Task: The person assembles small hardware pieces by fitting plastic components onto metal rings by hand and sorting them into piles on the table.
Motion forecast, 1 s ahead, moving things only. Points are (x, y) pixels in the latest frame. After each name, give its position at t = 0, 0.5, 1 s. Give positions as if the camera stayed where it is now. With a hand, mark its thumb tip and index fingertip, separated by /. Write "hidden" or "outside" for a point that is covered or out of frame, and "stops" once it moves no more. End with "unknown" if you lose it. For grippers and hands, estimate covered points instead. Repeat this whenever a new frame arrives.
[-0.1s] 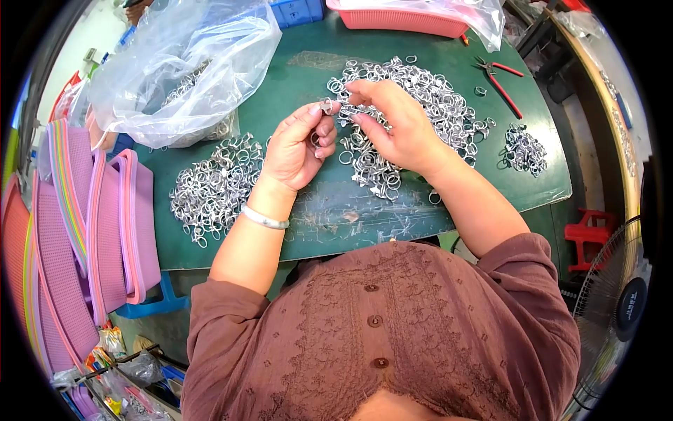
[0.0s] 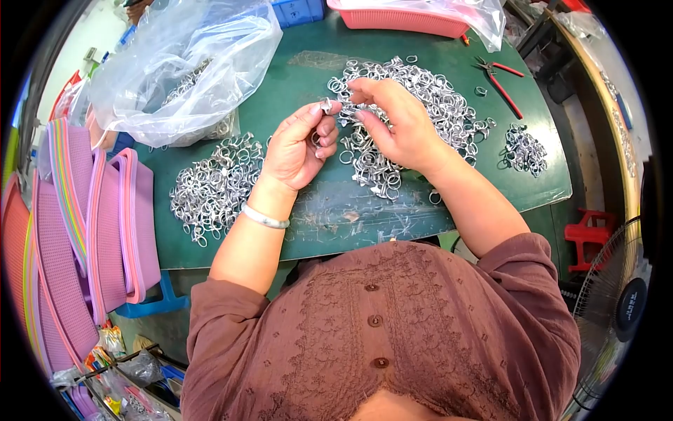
silver metal ring clasp: (325, 106) (312, 128) hidden
left hand: (315, 105)/(337, 108) (307, 103)/(325, 99) (334, 119)/(332, 118)

